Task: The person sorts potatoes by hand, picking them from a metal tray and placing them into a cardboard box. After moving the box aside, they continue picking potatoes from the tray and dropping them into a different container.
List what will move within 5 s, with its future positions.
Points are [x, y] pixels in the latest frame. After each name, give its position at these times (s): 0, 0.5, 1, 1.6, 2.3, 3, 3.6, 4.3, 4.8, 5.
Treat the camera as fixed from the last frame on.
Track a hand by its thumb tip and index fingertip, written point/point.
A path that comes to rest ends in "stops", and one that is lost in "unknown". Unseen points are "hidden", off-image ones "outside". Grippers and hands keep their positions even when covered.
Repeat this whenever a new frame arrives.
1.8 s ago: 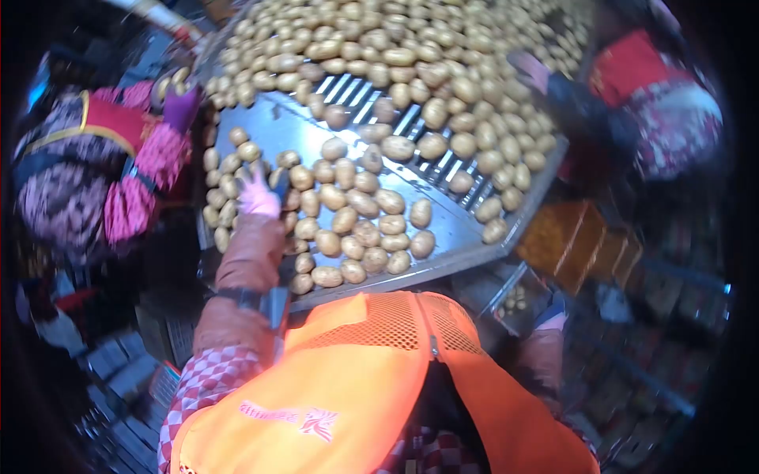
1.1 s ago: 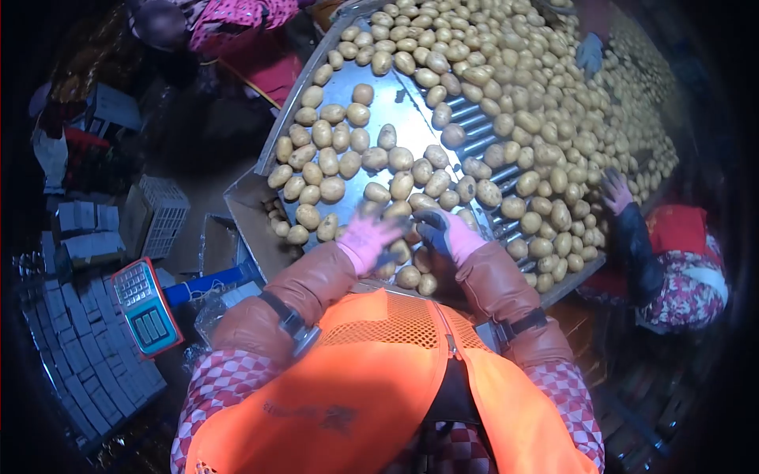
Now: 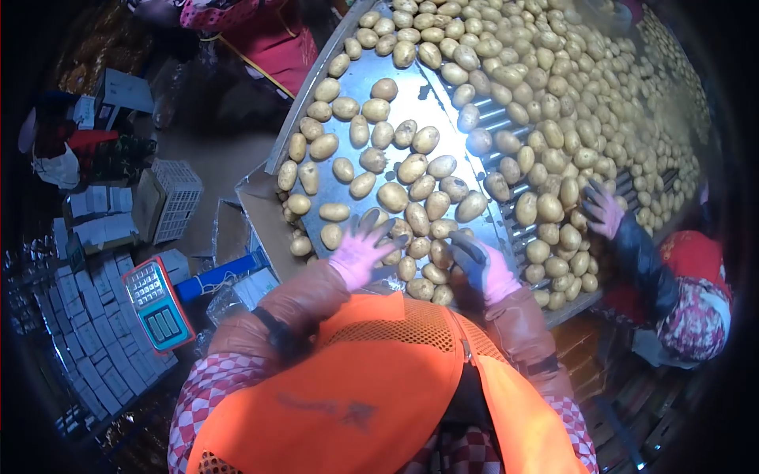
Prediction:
oval yellow potato: hidden [425, 272] [464, 247] [524, 348] hidden hidden hidden hidden hidden hidden
blemished yellow potato: hidden hidden hidden [367, 184] [500, 287] [562, 359] hidden hidden hidden hidden
left hand: [377, 246]/[384, 233] [332, 141]/[327, 124] [380, 160]/[385, 142] [384, 197]/[373, 179] [496, 300]/[510, 268] [386, 206]/[388, 185] [364, 254]/[367, 236] [373, 224]/[374, 200] [424, 198]/[431, 173] [426, 191]/[427, 159]
right hand: [459, 255]/[454, 237] [433, 271]/[431, 261] [467, 239]/[455, 219] [541, 333]/[527, 330] [569, 359]/[569, 342] [570, 361]/[565, 353] [517, 287]/[506, 282] [472, 234]/[466, 225] [437, 265]/[435, 239] [450, 260]/[446, 247]

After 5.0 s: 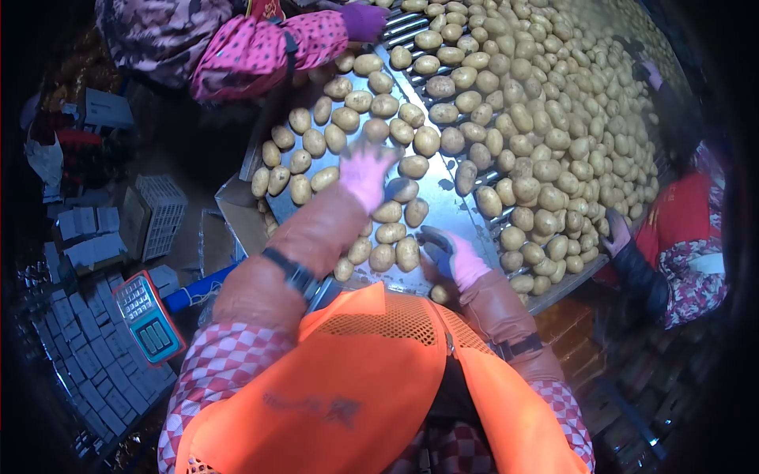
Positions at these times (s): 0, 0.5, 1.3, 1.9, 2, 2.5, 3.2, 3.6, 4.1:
oblong yellow potato: hidden hidden [464, 217] [471, 242] [476, 245] [499, 279] [567, 368] hidden hidden
oblong yellow potato: hidden hidden hidden [413, 242] [418, 236] [477, 295] [560, 366] hidden hidden
left hand: [396, 183]/[394, 152] [348, 237]/[347, 217] [354, 198]/[348, 181] [397, 252]/[415, 235] [405, 244]/[416, 225] [478, 239]/[479, 207] [406, 239]/[416, 208] [372, 258]/[378, 231] [359, 252]/[359, 224]
right hand: [425, 250]/[421, 238] [531, 165]/[550, 153] [504, 237]/[506, 224] [469, 254]/[469, 231] [473, 258]/[479, 235] [479, 288]/[477, 273] [572, 377]/[574, 366] [512, 285]/[505, 273] [397, 229]/[400, 199]

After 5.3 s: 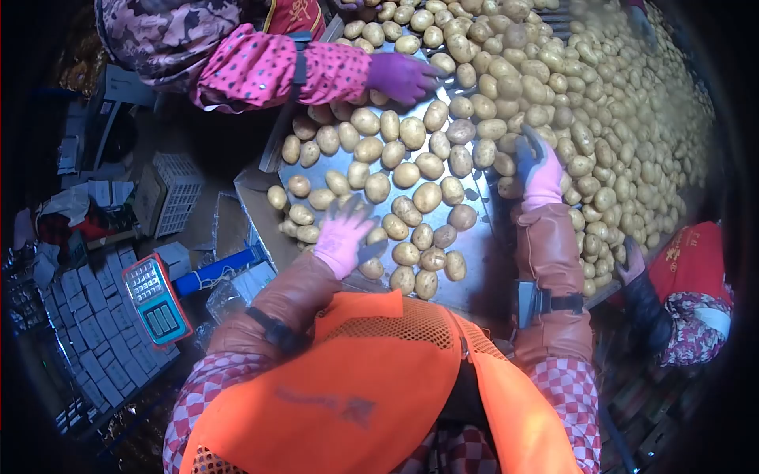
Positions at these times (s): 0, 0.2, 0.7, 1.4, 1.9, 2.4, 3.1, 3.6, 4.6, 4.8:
oval yellow potato: hidden [524, 212] [524, 212] [524, 212] [524, 212] [486, 204] [512, 317] [564, 378] hidden hidden
left hand: [374, 245]/[376, 218] [334, 204]/[323, 189] [447, 189]/[449, 154] [334, 219]/[331, 201] [415, 171]/[410, 138] [337, 248]/[344, 231] [412, 258]/[429, 232] [417, 254]/[426, 228] [321, 206]/[313, 186] [362, 176]/[345, 150]
right hand: [516, 142]/[523, 126] [450, 200]/[469, 165] [453, 249]/[452, 228] [497, 229]/[501, 215] [486, 229]/[483, 214] [478, 212]/[479, 186] [532, 315]/[521, 296] [561, 386]/[561, 365] [438, 250]/[452, 217] [430, 275]/[430, 244]

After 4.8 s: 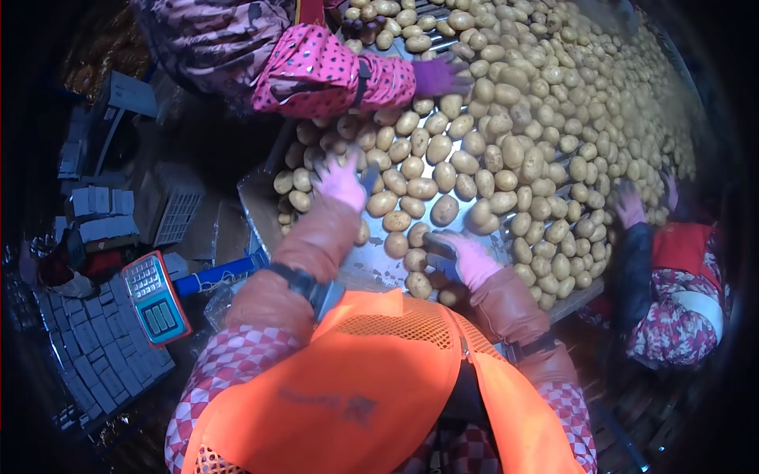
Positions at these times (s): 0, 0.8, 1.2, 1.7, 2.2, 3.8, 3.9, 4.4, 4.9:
left hand: [365, 175]/[349, 151] [424, 197]/[430, 167] [392, 235]/[392, 212] [391, 196]/[386, 176] [408, 222]/[417, 202] [404, 250]/[414, 225] [389, 263]/[398, 237] [353, 242]/[346, 220] [412, 184]/[403, 150]
right hand: [432, 266]/[430, 237] [488, 261]/[487, 248] [459, 275]/[460, 271] [506, 174]/[522, 149] [529, 254]/[531, 232] [557, 336]/[559, 318] [550, 310]/[546, 291] [487, 221]/[502, 200] [437, 258]/[430, 235]

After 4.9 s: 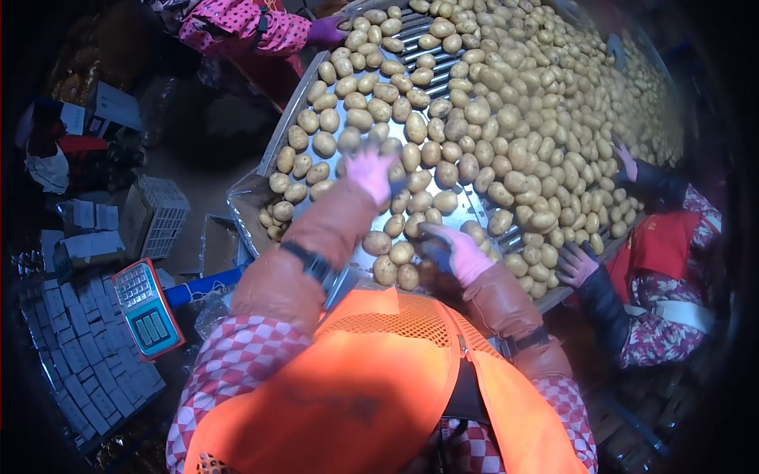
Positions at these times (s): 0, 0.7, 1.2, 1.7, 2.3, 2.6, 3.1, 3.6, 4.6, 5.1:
round yellow potato: hidden hidden hidden hidden [501, 230] [527, 301] hidden hidden hidden hidden
handful of yellow potatoes: hidden hidden hidden hidden hidden hidden hidden [551, 254] [527, 256] [485, 256]
left hand: [401, 183]/[391, 150] [369, 182]/[354, 151] [398, 190]/[399, 158] [352, 236]/[349, 219] [437, 216]/[440, 183] [434, 246]/[452, 223] [416, 237]/[419, 201] [399, 251]/[406, 217] [398, 265]/[405, 231] [396, 260]/[407, 228]
right hand: [430, 250]/[422, 230] [424, 253]/[422, 220] [489, 233]/[486, 220] [444, 193]/[437, 176] [501, 228]/[498, 212] [540, 292]/[525, 281] [563, 293]/[563, 282] [550, 256]/[560, 242] [516, 268]/[524, 251] [473, 275]/[475, 260]

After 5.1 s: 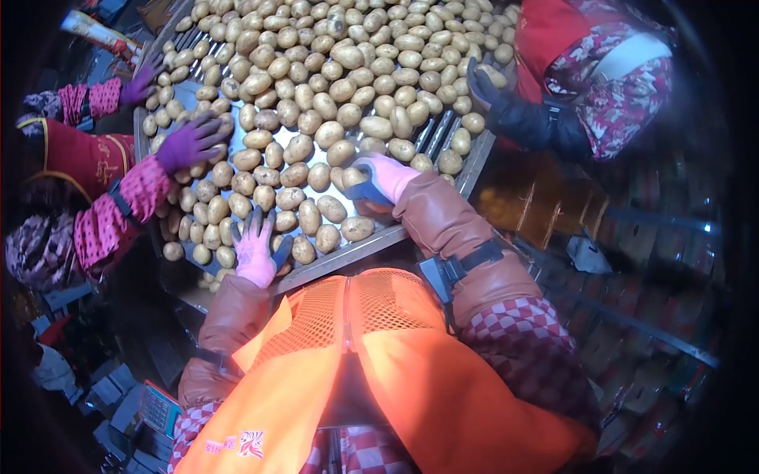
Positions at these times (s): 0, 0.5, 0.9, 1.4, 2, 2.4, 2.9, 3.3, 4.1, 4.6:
cardboard box of potatoes: [196, 288] [196, 288] [196, 288] [196, 288] [196, 288] [196, 304] [211, 300] [219, 292] [203, 299] [203, 299]
handful of yellow potatoes: [355, 178] [499, 209] hidden hidden hidden hidden hidden hidden hidden hidden
left hand: [287, 243]/[272, 210] [287, 246]/[275, 214] [310, 232]/[307, 205] [281, 251]/[265, 229] [250, 278]/[238, 263] [229, 329]/[221, 327] [218, 337]/[213, 332] [225, 331]/[216, 324] [249, 272]/[235, 252] [239, 269]/[234, 255]
right hand: [353, 204]/[352, 189] [505, 197]/[491, 190] [525, 193]/[520, 184] [331, 134]/[331, 117] [312, 190]/[296, 160] [312, 182]/[299, 153] [283, 323]/[273, 312] [278, 273]/[273, 263] [250, 252]/[236, 243] [231, 246]/[222, 237]

